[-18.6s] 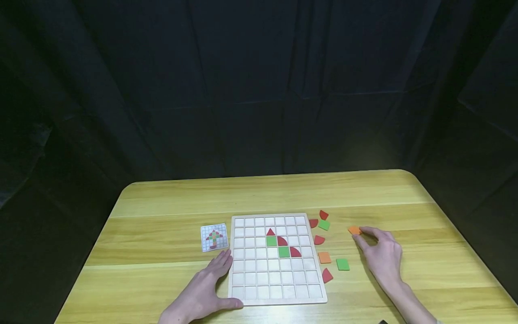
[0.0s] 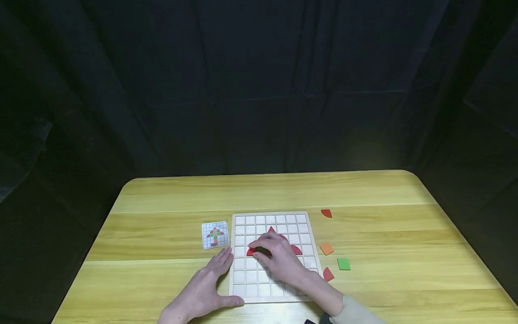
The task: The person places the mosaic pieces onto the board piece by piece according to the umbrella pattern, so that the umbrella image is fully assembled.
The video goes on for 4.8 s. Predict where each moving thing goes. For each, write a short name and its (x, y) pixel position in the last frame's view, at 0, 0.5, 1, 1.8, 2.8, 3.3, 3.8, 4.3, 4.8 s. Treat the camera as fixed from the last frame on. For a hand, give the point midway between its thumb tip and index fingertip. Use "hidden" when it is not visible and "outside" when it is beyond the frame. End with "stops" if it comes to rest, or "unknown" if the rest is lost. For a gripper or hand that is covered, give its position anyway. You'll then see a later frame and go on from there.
green square tile: (344, 264) (344, 264) (344, 264) (343, 263) (314, 260) (287, 265) (280, 264) (274, 263) (274, 263)

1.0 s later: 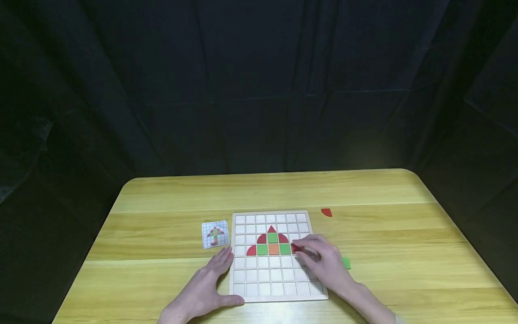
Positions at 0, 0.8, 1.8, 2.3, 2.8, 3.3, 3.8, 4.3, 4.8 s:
green square tile: (346, 263) (344, 262) (314, 260) (287, 264) (281, 263) (274, 262) stops
right hand: (307, 245) (355, 258) (328, 257) (301, 260) unknown

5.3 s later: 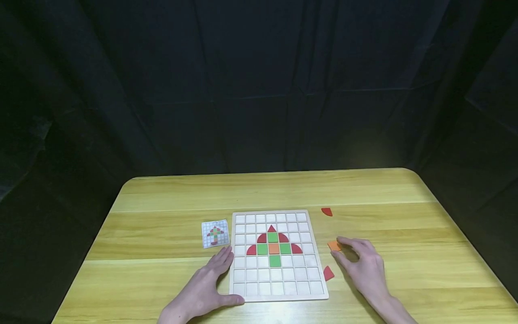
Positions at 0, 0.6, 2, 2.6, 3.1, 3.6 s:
orange square tile: (334, 246) (333, 245) (289, 266) (277, 272) stops
right hand: (346, 243) (345, 243) (304, 263) (290, 268) (289, 269) (310, 264)

